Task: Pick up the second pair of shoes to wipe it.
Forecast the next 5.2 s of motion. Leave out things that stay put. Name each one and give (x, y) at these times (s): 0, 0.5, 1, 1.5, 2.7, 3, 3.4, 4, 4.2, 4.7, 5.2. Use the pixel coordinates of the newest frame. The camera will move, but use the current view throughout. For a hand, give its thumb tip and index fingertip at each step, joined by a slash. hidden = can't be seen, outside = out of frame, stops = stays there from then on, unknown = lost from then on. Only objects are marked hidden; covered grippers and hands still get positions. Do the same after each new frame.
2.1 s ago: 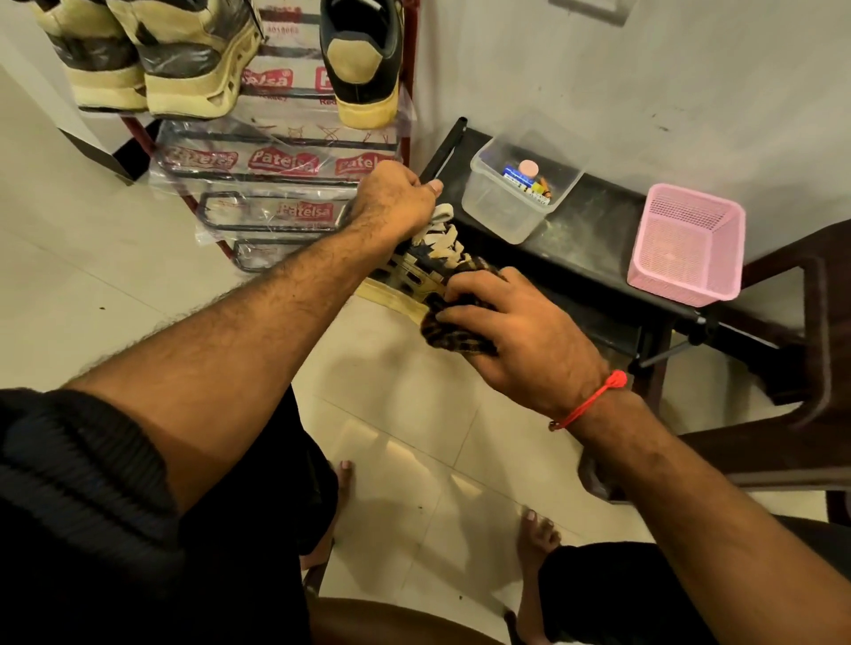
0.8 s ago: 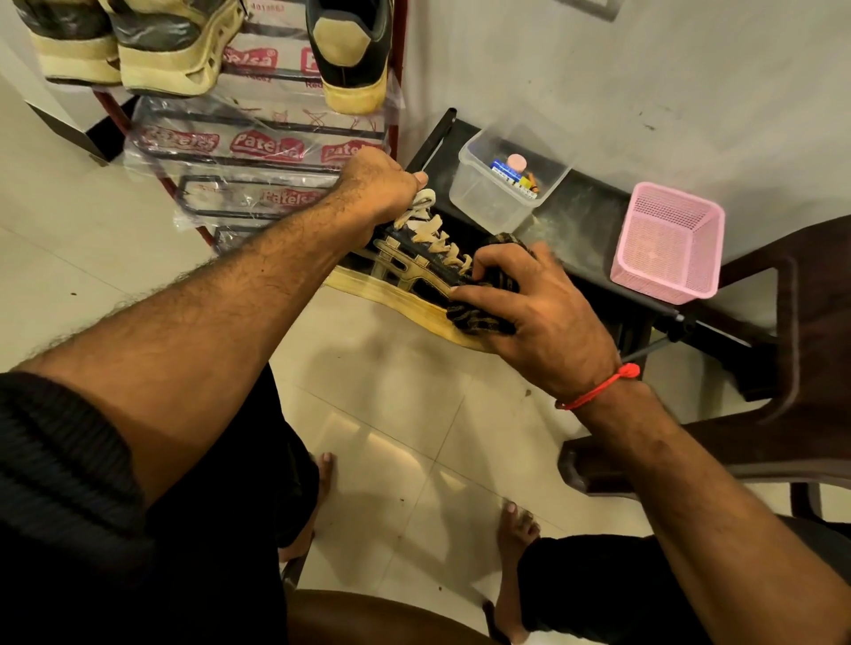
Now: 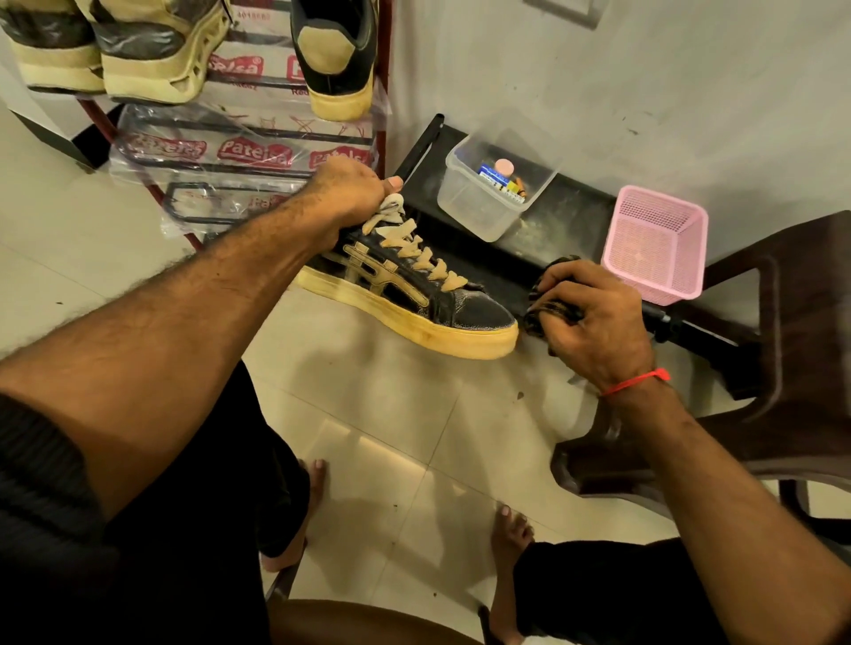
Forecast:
black sneaker with tan laces: (403, 279) (440, 268) (414, 264) (425, 256) (429, 255) (430, 249) (422, 243) (453, 257) (438, 248) (429, 255) (423, 246)
black and tan checked cloth: (556, 301) (547, 282) (473, 314) (485, 305) (523, 291) (540, 283) (526, 301) (544, 282) (543, 283) (543, 296) (516, 330)
left hand: (404, 179)/(396, 201) (429, 144)/(428, 188) (425, 207)/(417, 177) (434, 194)/(419, 171) (435, 191)/(414, 170) (435, 182)/(413, 164) (424, 170)/(402, 153) (443, 180)/(424, 156) (430, 172)/(405, 151) (433, 181)/(403, 159) (413, 165)/(389, 151)
right hand: (549, 300)/(537, 300) (552, 275)/(538, 248) (464, 338)/(449, 299) (490, 309)/(484, 284) (529, 295)/(514, 273) (541, 278)/(526, 255) (516, 293)/(502, 277) (528, 285)/(525, 257) (524, 283)/(522, 252) (523, 308)/(511, 291) (514, 318)/(494, 308)

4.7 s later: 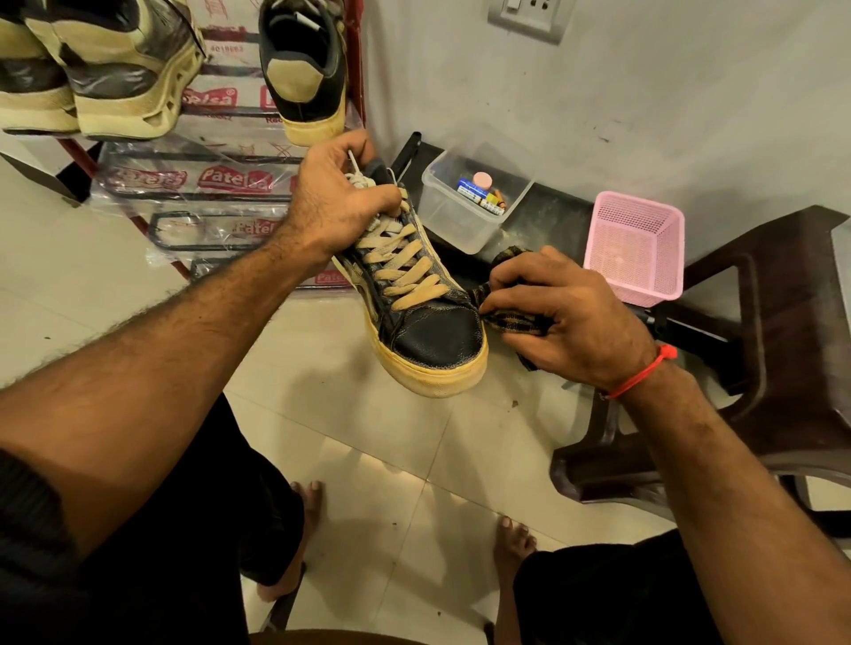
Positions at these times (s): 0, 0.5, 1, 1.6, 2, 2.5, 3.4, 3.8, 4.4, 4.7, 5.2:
black sneaker with tan laces: (402, 274) (397, 264) (400, 266) (394, 231) (414, 246) (408, 255) (397, 321) (386, 311) (388, 313) (393, 319) (389, 308)
black and tan checked cloth: (516, 309) (489, 344) (510, 307) (500, 342) (524, 299) (396, 370) (467, 282) (409, 346) (441, 326) (472, 289) (419, 362)
left hand: (401, 202)/(370, 182) (382, 187)/(357, 174) (384, 184)/(358, 180) (354, 162)/(328, 149) (392, 164)/(370, 158) (409, 161)/(389, 175) (448, 209)/(424, 228) (449, 215)/(420, 231) (446, 214)/(414, 230) (448, 213)/(416, 231) (440, 207)/(419, 222)
right hand: (496, 321)/(484, 304) (487, 332)/(467, 323) (498, 301)/(482, 275) (494, 321)/(478, 321) (526, 267)/(507, 250) (403, 334)/(378, 306) (463, 308)/(439, 260) (422, 345)/(404, 304) (416, 352)/(394, 323) (458, 293)/(442, 270) (417, 365)/(389, 339)

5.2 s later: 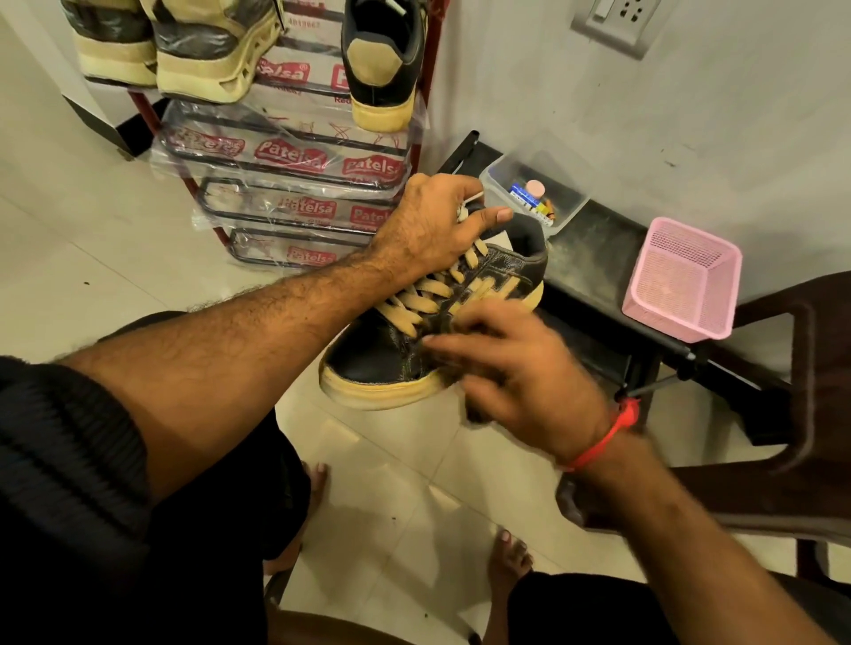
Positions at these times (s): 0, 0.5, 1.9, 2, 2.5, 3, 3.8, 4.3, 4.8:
black sneaker with tan laces: (436, 306) (439, 289) (440, 306) (440, 306) (442, 307) (435, 307) (440, 319) (453, 316) (466, 323)
black and tan checked cloth: (465, 366) (523, 311) (529, 319) (529, 318) (532, 304) (520, 335) (508, 335) (555, 301) (568, 295)
left hand: (506, 211)/(481, 224) (483, 173)/(455, 197) (500, 185)/(473, 209) (499, 183)/(473, 208) (501, 190)/(469, 215) (498, 188)/(463, 214) (514, 202)/(494, 222) (515, 193)/(485, 223) (523, 205)/(501, 227)
right hand: (464, 369)/(437, 337) (512, 313)/(493, 291) (514, 301)/(511, 264) (513, 303)/(517, 252) (524, 298)/(523, 268) (498, 331)/(485, 308) (525, 305)/(514, 274) (544, 285)/(536, 259) (565, 276)/(559, 248)

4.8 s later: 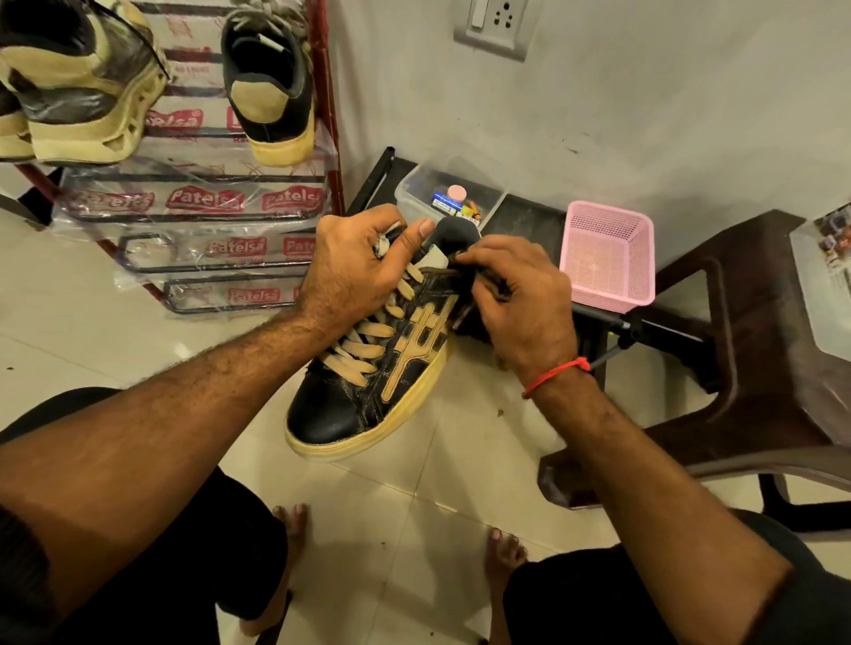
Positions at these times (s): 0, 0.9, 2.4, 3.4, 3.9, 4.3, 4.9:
black sneaker with tan laces: (391, 340) (381, 332) (378, 332) (368, 330) (377, 331) (373, 326) (364, 333)
black and tan checked cloth: (481, 295) (421, 347) (498, 302) (438, 352) (471, 317) (399, 404) (491, 317)
left hand: (420, 219)/(406, 242) (402, 200)/(386, 234) (395, 196)/(385, 227) (388, 191)/(379, 223) (389, 195)/(380, 229) (381, 193)/(369, 232) (415, 266)/(388, 272)
right hand: (476, 278)/(464, 253) (409, 329)/(393, 307) (504, 269)/(493, 249) (438, 320)/(424, 302) (466, 302)/(449, 286) (381, 375)/(363, 363) (486, 288)/(474, 270)

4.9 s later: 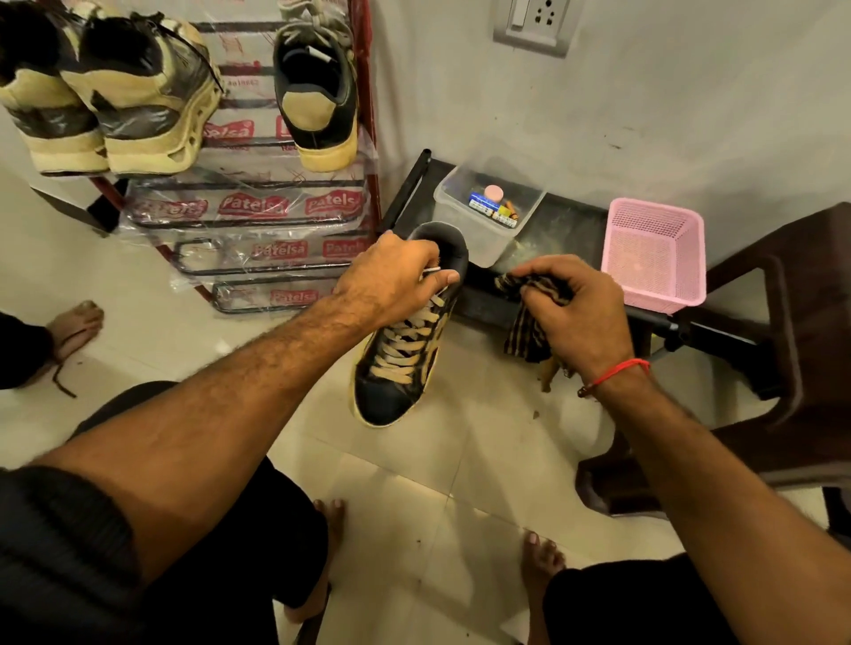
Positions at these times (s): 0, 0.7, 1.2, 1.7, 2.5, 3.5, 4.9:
black sneaker with tan laces: (407, 332) (464, 333) (480, 306) (510, 293) (504, 287) (501, 307) (491, 261)
black and tan checked cloth: (535, 317) (493, 324) (499, 313) (543, 295) (499, 337) (530, 299) (568, 306)
left hand: (457, 266)/(430, 272) (469, 283)/(440, 263) (436, 285)/(449, 286) (492, 267)/(488, 247) (456, 244)/(445, 222) (472, 241)/(473, 213) (466, 244)/(455, 184)
right hand: (530, 288)/(518, 269) (486, 332)/(469, 303) (481, 310)/(479, 280) (538, 272)/(534, 248) (479, 337)/(472, 307) (520, 279)/(516, 257) (557, 264)/(554, 246)

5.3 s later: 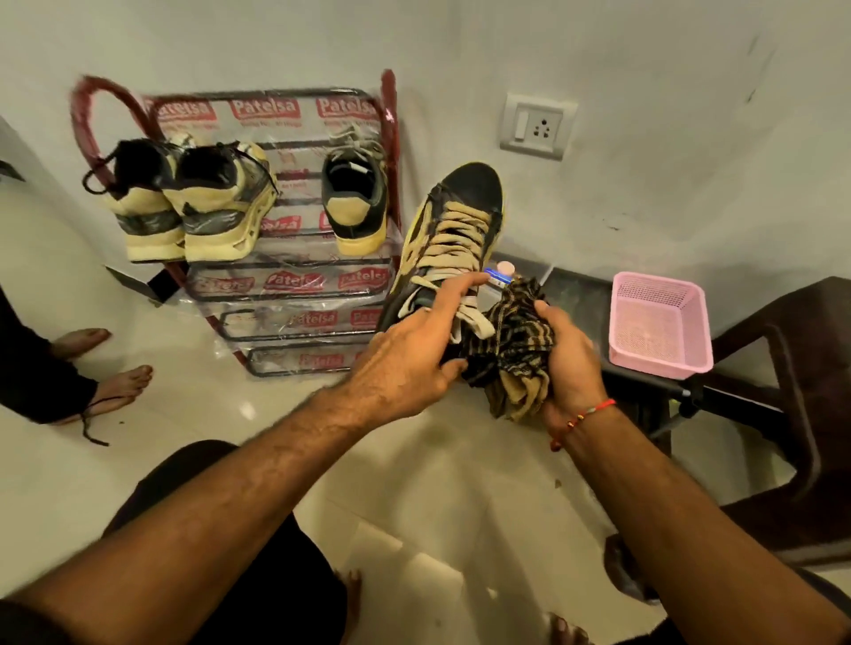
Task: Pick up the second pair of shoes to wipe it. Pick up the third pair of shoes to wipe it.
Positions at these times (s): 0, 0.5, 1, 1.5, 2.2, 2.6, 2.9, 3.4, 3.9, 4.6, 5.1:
black sneaker with tan laces: (445, 259) (268, 236) (286, 217) (290, 197) stops
black and tan checked cloth: (512, 350) (441, 333) (415, 315) (417, 315) (409, 318) (417, 318) (417, 320) (437, 320) (587, 354) (539, 361) (524, 387)
cream and grey chunky sneaker: (222, 198) (222, 198) (222, 198) (222, 198) (222, 198) (222, 198) (217, 205) (177, 167) (448, 354) (500, 354) (545, 347)
left hand: (463, 360)/(477, 262) (300, 294)/(264, 204) (321, 216)/(278, 149) (317, 200)/(295, 112) (310, 226)/(284, 189) (235, 181)/(211, 182) (228, 190)/(214, 198) (172, 76)/(162, 98) (412, 277)/(441, 294) (483, 321)/(504, 317) (510, 322)/(534, 330)
right hand: (528, 306)/(508, 306) (457, 284)/(444, 283) (429, 272)/(413, 273) (428, 272)/(416, 273) (422, 274)/(410, 275) (429, 275)/(420, 272) (431, 278)/(422, 275) (455, 279)/(443, 273) (626, 324)/(595, 298) (521, 375)/(522, 325) (529, 403)/(517, 369)

